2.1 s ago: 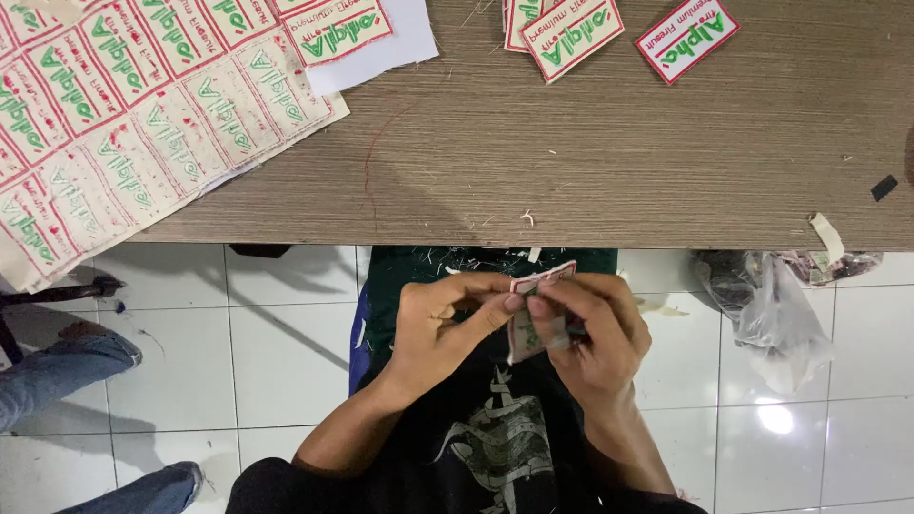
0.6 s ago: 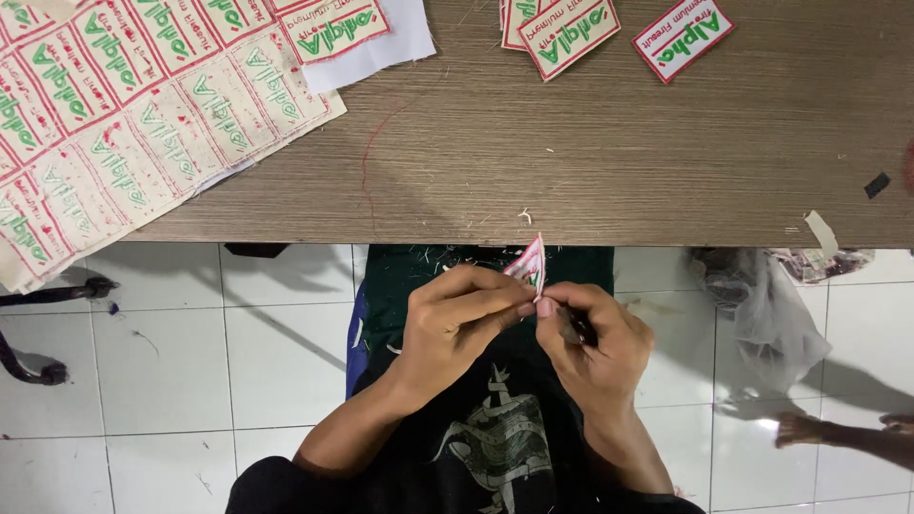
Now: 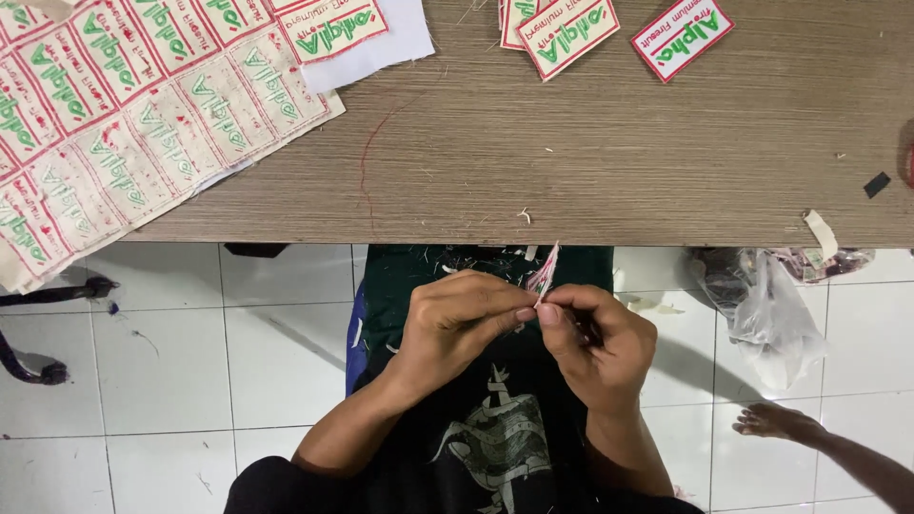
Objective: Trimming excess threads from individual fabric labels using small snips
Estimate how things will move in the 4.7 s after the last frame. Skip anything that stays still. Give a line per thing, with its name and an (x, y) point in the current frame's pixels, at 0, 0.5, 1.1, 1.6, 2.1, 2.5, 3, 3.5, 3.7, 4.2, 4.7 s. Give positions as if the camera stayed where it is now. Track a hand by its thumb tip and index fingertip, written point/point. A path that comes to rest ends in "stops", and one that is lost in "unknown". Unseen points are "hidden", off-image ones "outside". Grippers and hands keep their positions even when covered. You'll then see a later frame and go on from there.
red-bordered Alpha fabric label: (544, 273) (538, 270) (536, 270) (547, 274) (539, 261) (529, 266) (536, 263) (531, 271) (527, 283) (535, 278) (537, 269)
small red thread snips: (586, 330) (581, 334) (586, 334) (568, 349) (527, 353) (621, 300) (566, 365) (530, 365) (614, 298) (637, 297) (621, 299)
left hand: (531, 310)/(537, 300) (532, 303)/(542, 295) (526, 305)/(541, 299) (535, 311)/(543, 303) (514, 301)/(518, 332) (497, 304)/(483, 353) (510, 296)/(497, 347) (513, 297)/(491, 345) (498, 312)/(468, 355) (510, 291)/(503, 331) (514, 287)/(498, 323)
right hand: (544, 302)/(550, 303) (560, 300)/(557, 303) (552, 306)/(561, 304) (544, 318)/(558, 305) (519, 343)/(527, 313) (614, 267)/(603, 289) (541, 298)/(539, 303) (532, 311)/(527, 314) (602, 269)/(598, 281) (590, 278)/(614, 277) (552, 293)/(601, 265)

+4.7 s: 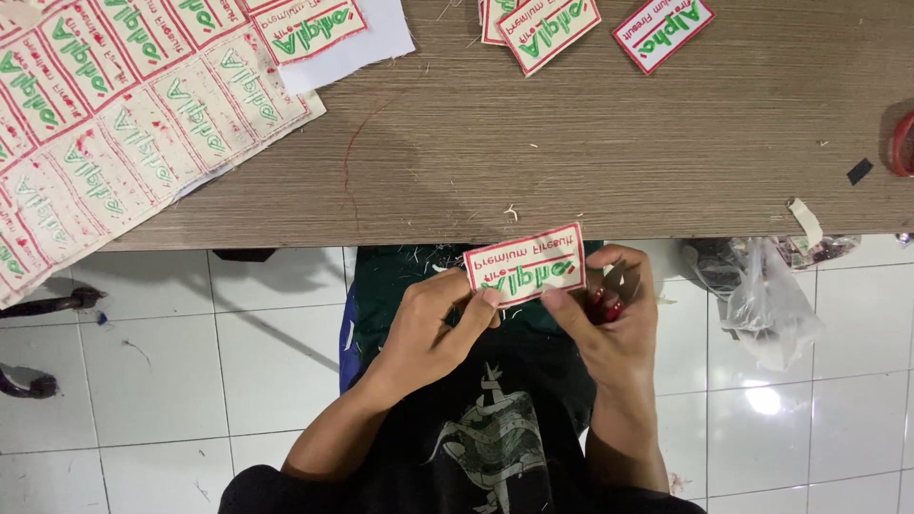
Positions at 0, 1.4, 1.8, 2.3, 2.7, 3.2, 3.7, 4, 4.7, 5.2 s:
red-bordered Alpha fabric label: (524, 267) (528, 322) (531, 326) (537, 338) (527, 332) (490, 284) (494, 289) (493, 301) (487, 327) (487, 328)
small red thread snips: (608, 294) (569, 306) (568, 308) (559, 308) (591, 306) (550, 293) (555, 291) (552, 290) (546, 314) (541, 315)
left hand: (500, 286)/(486, 323) (523, 310)/(521, 319) (527, 310)/(530, 316) (528, 322)/(539, 323) (523, 327)/(518, 308) (478, 285)/(481, 273) (478, 285)/(483, 276) (499, 309)/(492, 285) (515, 314)/(519, 301) (516, 319)/(519, 301)
right hand: (540, 291)/(588, 261) (558, 314)/(558, 295) (559, 304)/(557, 299) (547, 307)/(545, 304) (557, 319)/(559, 287) (572, 287)/(537, 303) (568, 283)/(548, 319) (567, 286)/(553, 320) (553, 309)/(552, 335) (549, 312)/(553, 341)

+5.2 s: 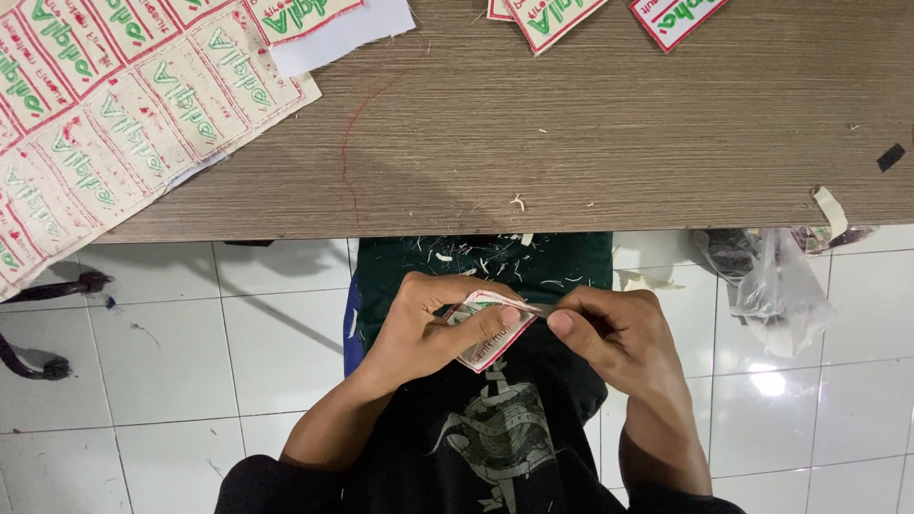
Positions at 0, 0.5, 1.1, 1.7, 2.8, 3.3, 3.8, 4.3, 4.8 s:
small red thread snips: (547, 311) (548, 311) (552, 312) (549, 311) (573, 305) (550, 318) stops
right hand: (555, 309)/(559, 338) (557, 306)/(559, 340) (561, 308)/(564, 343) (557, 307)/(561, 340) (605, 291)/(553, 317) (559, 314)/(546, 331) (556, 307)/(551, 334) (555, 312)/(556, 331) (551, 315)/(559, 335)

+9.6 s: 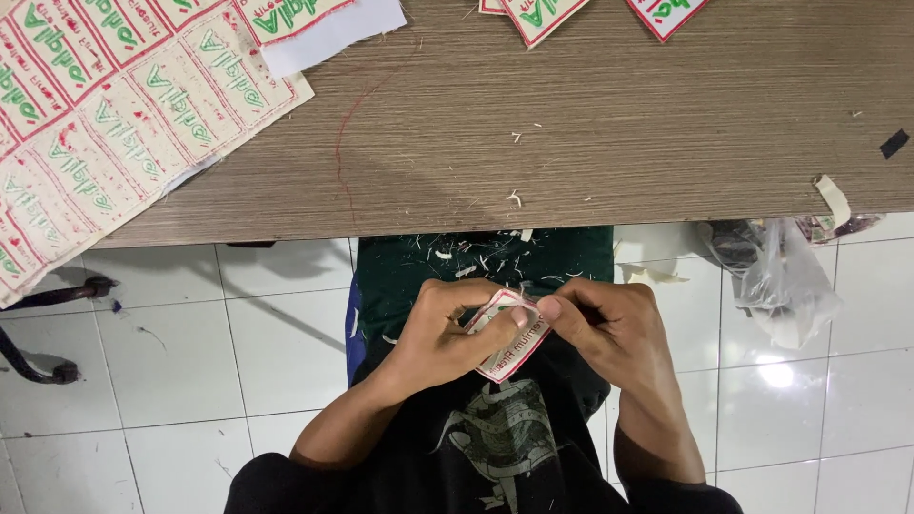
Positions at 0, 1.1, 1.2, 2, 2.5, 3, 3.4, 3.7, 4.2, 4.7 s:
small red thread snips: (537, 300) (526, 304) (540, 293) (550, 292) (575, 301) (552, 307) (546, 315) (543, 316) (545, 311) (552, 302)
left hand: (523, 317)/(531, 315) (523, 317)/(531, 328) (525, 317)/(527, 321) (510, 299)/(521, 307) (519, 304)/(536, 303) (521, 320)/(528, 306) (524, 319)/(530, 308) (528, 322)/(531, 312) (527, 320)/(531, 316) (530, 314)/(534, 305)
right hand: (547, 293)/(549, 327) (534, 300)/(543, 330) (553, 290)/(552, 321) (537, 294)/(564, 295) (532, 311)/(559, 279) (562, 304)/(553, 325) (556, 311)/(554, 328) (554, 308)/(550, 331) (555, 310)/(550, 329) (564, 305)/(558, 313)

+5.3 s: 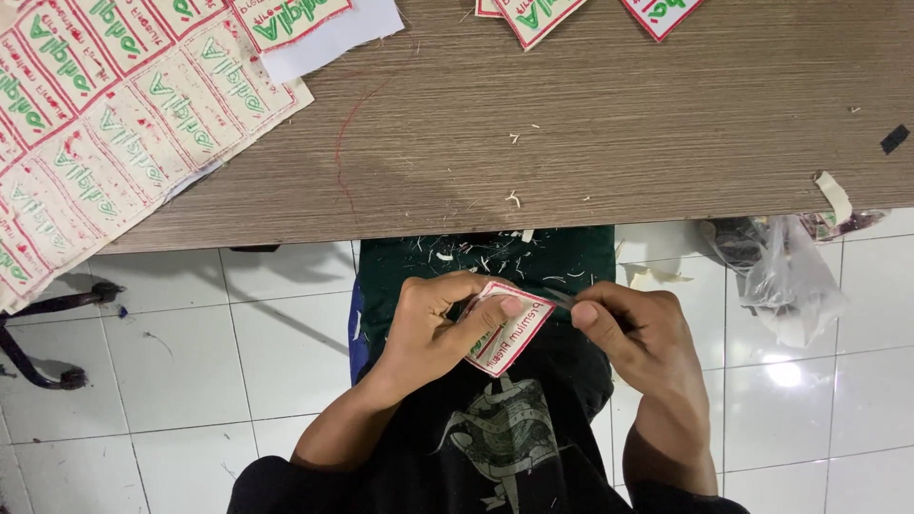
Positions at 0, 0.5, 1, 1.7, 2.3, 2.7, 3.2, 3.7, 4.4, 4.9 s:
red-bordered Alpha fabric label: (506, 327) (505, 327) (503, 330) (494, 314) (521, 315) (520, 309) (538, 287) (482, 258) (511, 283) (517, 301)
small red thread snips: (567, 301) (565, 304) (559, 307) (602, 286) (545, 283) (553, 270) (668, 268) (585, 289) (644, 222) (575, 277)
left hand: (520, 306)/(518, 305) (518, 306)/(515, 306) (520, 306)/(518, 303) (503, 295)/(500, 291) (510, 292)/(497, 281) (506, 290)/(490, 284) (517, 312)/(508, 279) (515, 286)/(494, 255) (524, 309)/(515, 272) (474, 242)/(473, 236)
right hand: (583, 296)/(571, 323) (581, 299)/(582, 336) (569, 299)/(578, 335) (601, 279)/(577, 278) (565, 289)/(532, 300) (575, 283)/(540, 297) (640, 246)/(619, 264) (525, 312)/(549, 264) (596, 203)/(595, 197) (535, 287)/(553, 292)

